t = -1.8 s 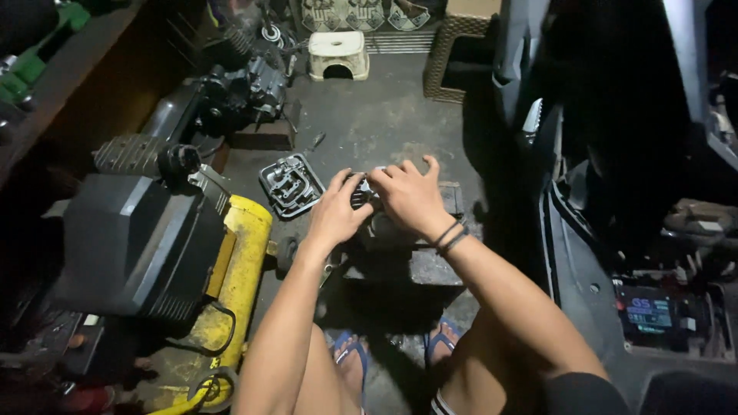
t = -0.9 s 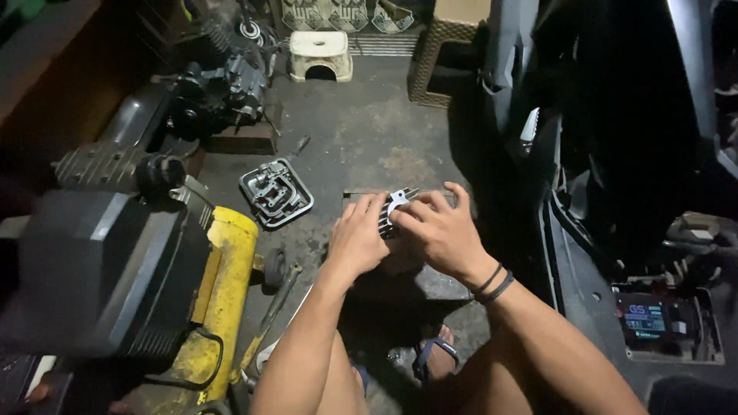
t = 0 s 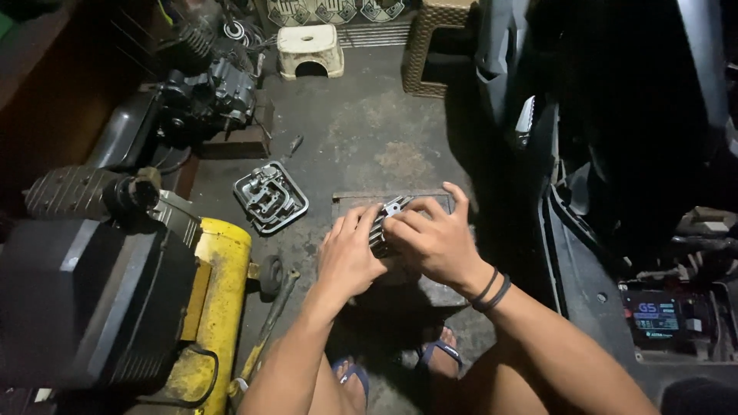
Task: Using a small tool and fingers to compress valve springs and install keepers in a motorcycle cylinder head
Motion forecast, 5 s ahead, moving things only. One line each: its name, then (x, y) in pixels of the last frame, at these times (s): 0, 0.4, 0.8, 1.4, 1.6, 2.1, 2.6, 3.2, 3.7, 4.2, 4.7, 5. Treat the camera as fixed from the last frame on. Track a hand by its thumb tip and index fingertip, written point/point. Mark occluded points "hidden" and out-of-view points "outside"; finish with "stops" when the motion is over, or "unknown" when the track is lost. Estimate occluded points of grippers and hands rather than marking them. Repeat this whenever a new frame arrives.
left hand: (394, 259)/(378, 208) (380, 256)/(376, 206) (382, 257)/(373, 206) (386, 257)/(373, 204) (390, 258)/(374, 205) (386, 260)/(375, 203) (378, 256)/(374, 202) (385, 251)/(373, 200) (390, 253)/(373, 199) (385, 251)/(374, 200) (388, 258)/(376, 202) (386, 259)/(374, 203)
right hand: (391, 229)/(386, 222) (391, 225)/(385, 220) (390, 226)/(384, 216) (386, 221)/(386, 218) (388, 219)/(392, 217) (390, 224)/(389, 217) (392, 223)/(388, 217) (390, 221)/(388, 217) (390, 225)/(390, 219) (390, 232)/(388, 224) (395, 218)/(391, 211) (399, 216)/(393, 213)

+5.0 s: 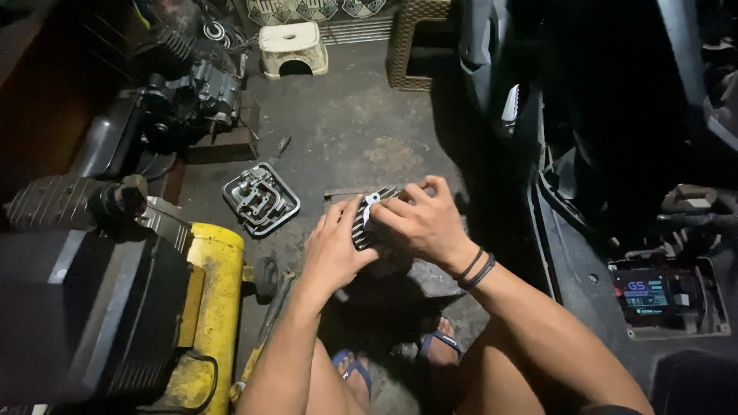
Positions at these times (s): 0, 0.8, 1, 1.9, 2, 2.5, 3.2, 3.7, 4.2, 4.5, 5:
right hand: (383, 209)/(377, 206) (381, 229)/(374, 214) (383, 221)/(377, 207) (374, 212)/(374, 204) (374, 209)/(374, 203) (376, 209)/(375, 203) (382, 208)/(378, 204) (382, 209)/(379, 203) (382, 209)/(380, 207) (381, 209)/(380, 205) (389, 210)/(386, 204)

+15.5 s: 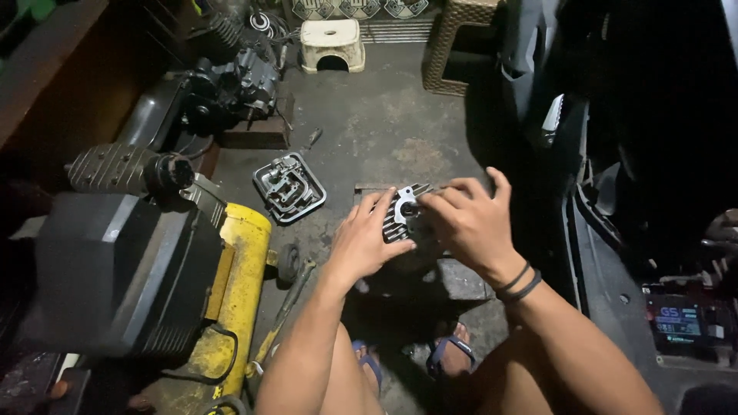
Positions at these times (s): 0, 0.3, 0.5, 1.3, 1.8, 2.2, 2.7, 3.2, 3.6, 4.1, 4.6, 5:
right hand: (427, 205)/(426, 200) (426, 204)/(425, 198) (426, 202)/(434, 202) (424, 200)/(434, 207) (421, 201)/(434, 209) (419, 204)/(435, 213) (418, 203)/(433, 210) (421, 207)/(434, 210) (430, 212)/(427, 203) (424, 215)/(433, 212) stops

